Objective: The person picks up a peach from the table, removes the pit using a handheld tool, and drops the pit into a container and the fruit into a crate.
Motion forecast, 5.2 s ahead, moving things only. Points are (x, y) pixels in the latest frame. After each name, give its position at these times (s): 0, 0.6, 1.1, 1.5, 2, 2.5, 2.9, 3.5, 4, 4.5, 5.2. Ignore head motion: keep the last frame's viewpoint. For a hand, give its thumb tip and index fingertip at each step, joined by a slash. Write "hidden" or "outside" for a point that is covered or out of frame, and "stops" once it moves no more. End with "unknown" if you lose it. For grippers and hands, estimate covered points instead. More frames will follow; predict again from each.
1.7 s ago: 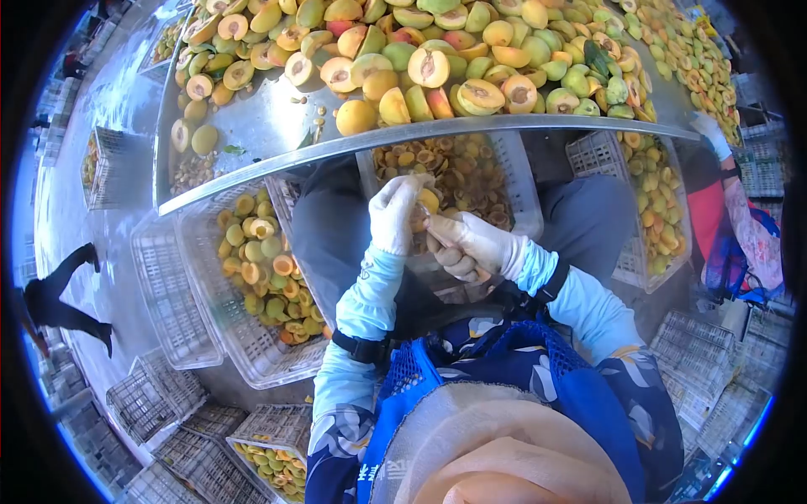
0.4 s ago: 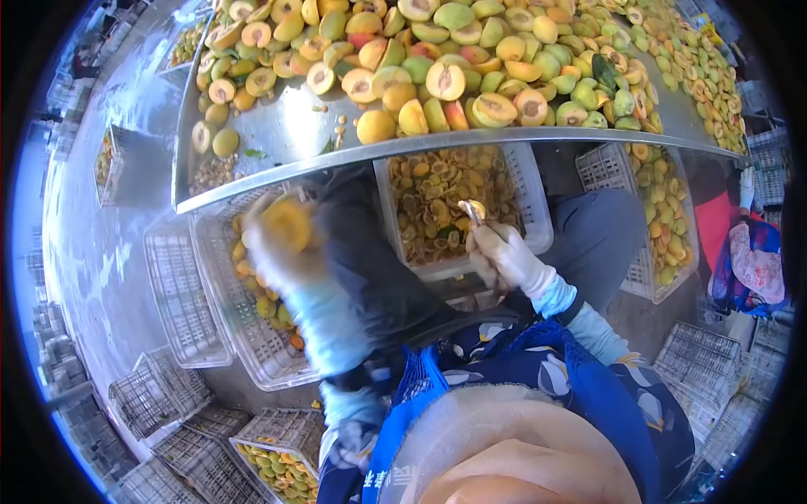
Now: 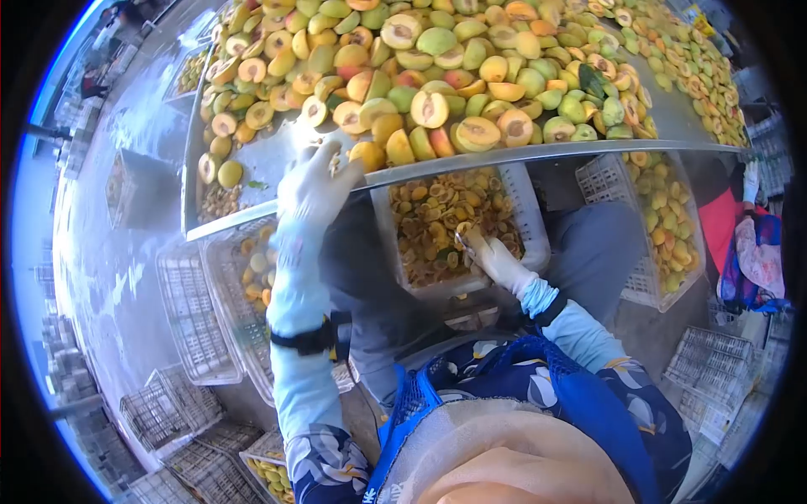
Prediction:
metal pitting tool: (464, 239) (465, 234) (425, 215) (447, 242) (436, 252) (489, 246) (467, 254) (426, 225) (431, 227) (453, 224) (456, 228)
orange-yellow peach half: (366, 156) (340, 199) (417, 250) (413, 240) (433, 235) hidden hidden hidden hidden hidden hidden
pale yellow peach half: (314, 111) (314, 111) (314, 111) (314, 111) (314, 111) (314, 111) (337, 142) (393, 217) (419, 213) (349, 220) hidden
yellow peach half: hidden hidden hidden hidden hidden hidden hidden (314, 109) (314, 109) (314, 109) (308, 131)
left hand: (356, 166)/(335, 146) (289, 183)/(346, 163) (394, 226)/(414, 205) (374, 218)/(414, 206) (421, 215)/(434, 212) (302, 247)/(301, 233) (318, 110)/(292, 106) (343, 197)/(388, 182) (394, 191)/(416, 192) (342, 205)/(344, 196) (315, 132)/(305, 124)
right hand: (469, 231)/(462, 260) (467, 249)/(470, 252) (429, 239)/(441, 229) (452, 259)/(460, 253) (433, 260)/(439, 279) (479, 245)/(488, 248) (463, 260)/(472, 255) (433, 245)/(438, 237) (425, 237)/(424, 241) (464, 229)/(466, 256) (453, 240)/(459, 233)

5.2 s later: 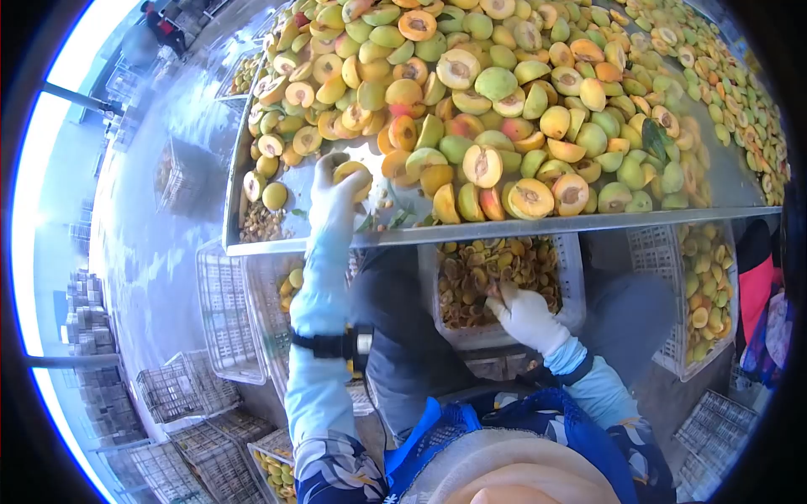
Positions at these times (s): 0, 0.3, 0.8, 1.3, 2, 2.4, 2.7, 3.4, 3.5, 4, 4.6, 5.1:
metal pitting tool: (494, 290) (475, 299) (472, 305) (466, 298) (474, 303) (498, 291) (488, 293) (449, 300) (451, 301) (457, 301) (504, 303) (498, 297)
yellow peach half: (352, 180) (447, 296) (467, 301) (458, 286) (405, 304) hidden hidden hidden hidden hidden hidden hidden
orange peach half: (396, 165) (396, 165) (396, 165) (396, 165) (396, 165) (396, 165) (396, 165) (438, 292) (443, 287) (454, 285) hidden hidden
yellow-green peach half: (425, 161) (425, 161) (425, 161) (425, 161) (425, 161) (425, 161) (425, 161) (425, 161) (425, 161) (425, 161) (425, 161) (377, 208)
left hand: (360, 177)/(352, 165) (409, 265)/(441, 257) (447, 271)/(462, 265) (439, 266)/(450, 260) (389, 283)/(396, 271) (345, 253)/(333, 238) (401, 183)/(378, 162) (406, 268)/(436, 262) (417, 269)/(435, 265) (434, 267)/(447, 258) (325, 280)/(317, 269) (384, 201)/(378, 184)
right hand: (489, 302)/(497, 294) (478, 317)/(483, 313) (469, 316)/(479, 309) (460, 306)/(466, 304) (468, 310)/(469, 302) (495, 293)/(494, 305) (487, 306)/(491, 298) (454, 319)/(469, 312) (450, 317)/(465, 310) (455, 306)/(455, 309) (497, 311)/(510, 307) (496, 308)/(504, 305)

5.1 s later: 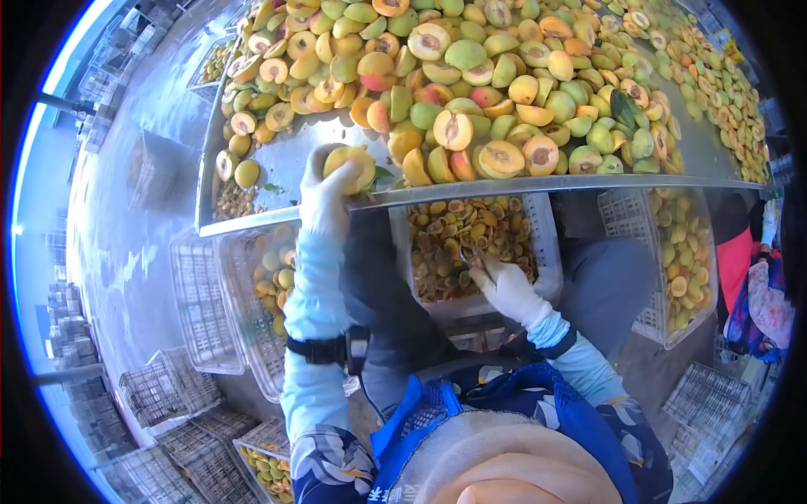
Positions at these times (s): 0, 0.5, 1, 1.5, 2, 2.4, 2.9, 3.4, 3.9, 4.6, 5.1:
metal pitting tool: (474, 260) (431, 257) (432, 262) (462, 256) (477, 262) (465, 261) (444, 271) (431, 261) (433, 271) (477, 273) (473, 253)
yellow-green peach half: (349, 169) (420, 251) (423, 255) (324, 266) hidden hidden hidden hidden hidden hidden hidden
orange peach half: hidden hidden hidden hidden hidden hidden (398, 245) (419, 250) (426, 254) hidden hidden
orange-yellow peach half: hidden (361, 119) (361, 119) (361, 119) (361, 119) (361, 119) (361, 119) (361, 119) (361, 119) (361, 119) (332, 171)
left hand: (357, 161)/(350, 147) (381, 225)/(416, 216) (400, 236)/(424, 221) (319, 245)/(320, 235) (330, 80)/(313, 81) (347, 130)/(326, 112) (339, 208)/(406, 209) (386, 205)/(426, 230) (399, 235)/(414, 229) (313, 175)/(301, 175) (304, 155)/(324, 147)
right hand: (472, 270)/(480, 268) (431, 282)/(451, 273) (437, 279)/(443, 291) (474, 278)/(477, 287) (472, 268)/(484, 269) (465, 270)/(472, 273) (451, 291)/(460, 281) (432, 275)/(445, 265) (430, 278)/(438, 291) (477, 277)/(490, 275) (476, 260)/(478, 275)

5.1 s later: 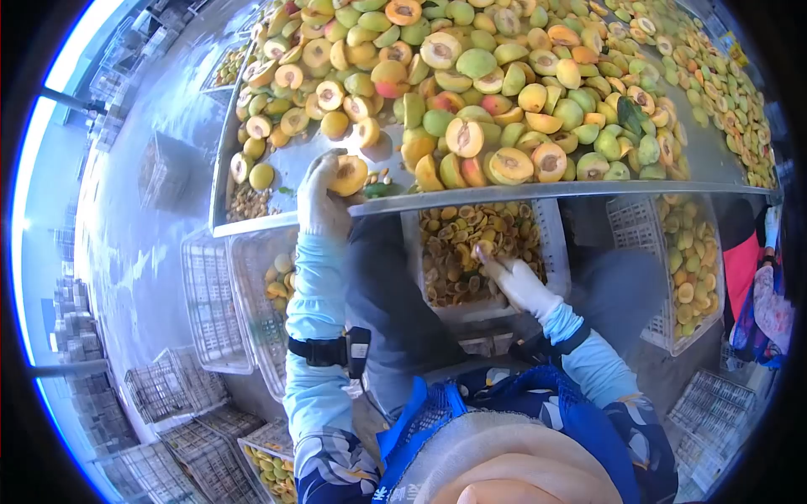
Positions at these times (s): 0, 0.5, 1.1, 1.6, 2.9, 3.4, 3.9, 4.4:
metal pitting tool: (483, 257) (446, 277) (440, 290) (456, 285) (473, 279) (481, 280) (439, 305) (436, 295)
orange-yellow peach half: (347, 175) (425, 258) (434, 267) (444, 267) hidden hidden hidden hidden
red-orange peach half: (386, 128) (386, 128) (386, 128) (386, 128) (370, 128) (369, 258) (409, 301) (418, 292)
left hand: (321, 159)/(339, 152) (379, 243)/(420, 239) (401, 261)/(419, 253) (425, 245)/(443, 254) (376, 134)/(352, 130) (392, 268)/(368, 214) (365, 272)/(409, 261) (401, 275)/(410, 261)
right hand: (486, 264)/(487, 279) (452, 299)/(464, 296) (437, 300)/(438, 314) (448, 292)/(447, 293) (471, 287)/(483, 286) (475, 290)/(483, 282) (441, 325)/(454, 315) (424, 306)/(440, 305)

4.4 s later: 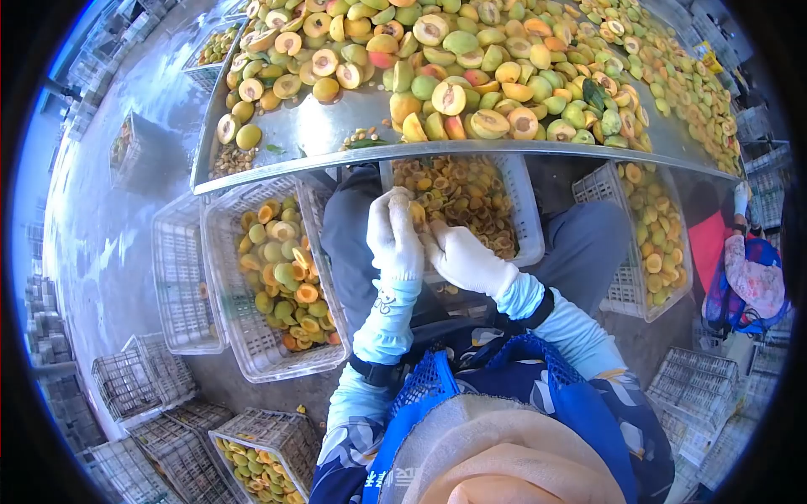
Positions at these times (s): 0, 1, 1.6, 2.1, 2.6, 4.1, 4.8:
metal pitting tool: (427, 228) (474, 211) (470, 209) (475, 204) (465, 188) (436, 228) (438, 223)
golden peach half: (325, 88) (325, 88) (333, 90) (300, 114) (412, 219) (425, 222) (432, 213)
left hand: (397, 202)/(403, 193) (255, 230)/(248, 220) (347, 94)/(321, 77) (295, 105)/(304, 100) (407, 190)/(415, 190) (385, 187)/(428, 194) (417, 189)/(432, 184)
right hand: (416, 236)/(430, 241) (464, 213)/(474, 221) (471, 199)/(474, 213) (476, 195)/(470, 210) (471, 169)/(464, 194) (446, 245)/(460, 242) (440, 236)/(446, 238)

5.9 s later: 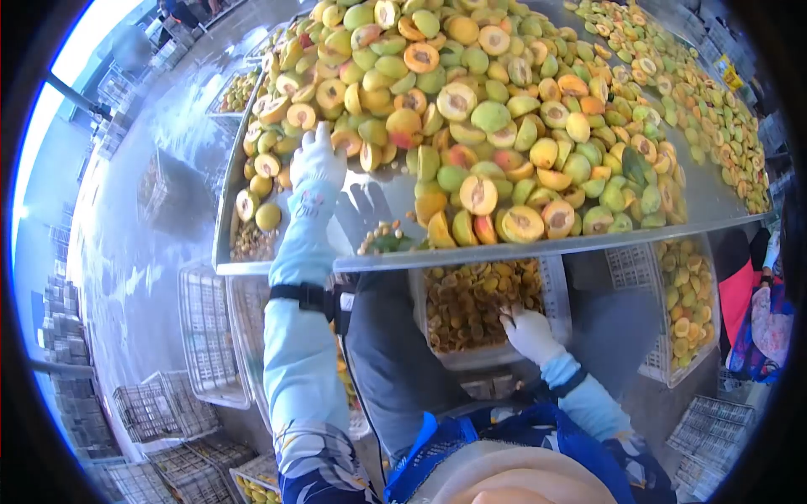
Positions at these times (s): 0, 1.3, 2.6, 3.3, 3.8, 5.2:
metal pitting tool: (508, 312) (507, 305) (472, 338) (473, 360) (471, 323) (442, 328)
yellow peach half: (345, 141) (475, 317) (466, 334) (473, 332) (310, 348) hidden
yellow-green peach half: hidden (330, 152) (330, 152) (330, 152) (330, 152) (432, 319)
left hand: (338, 149)/(323, 128) (465, 309)/(471, 286) (461, 308)/(464, 300) (469, 319)/(473, 308) (283, 343)/(290, 325) (398, 303)/(429, 296)
right hand: (501, 325)/(503, 314) (485, 316)/(482, 309) (471, 350)/(476, 355) (478, 347)/(475, 376) (471, 332)/(476, 338) (440, 349)/(460, 340)

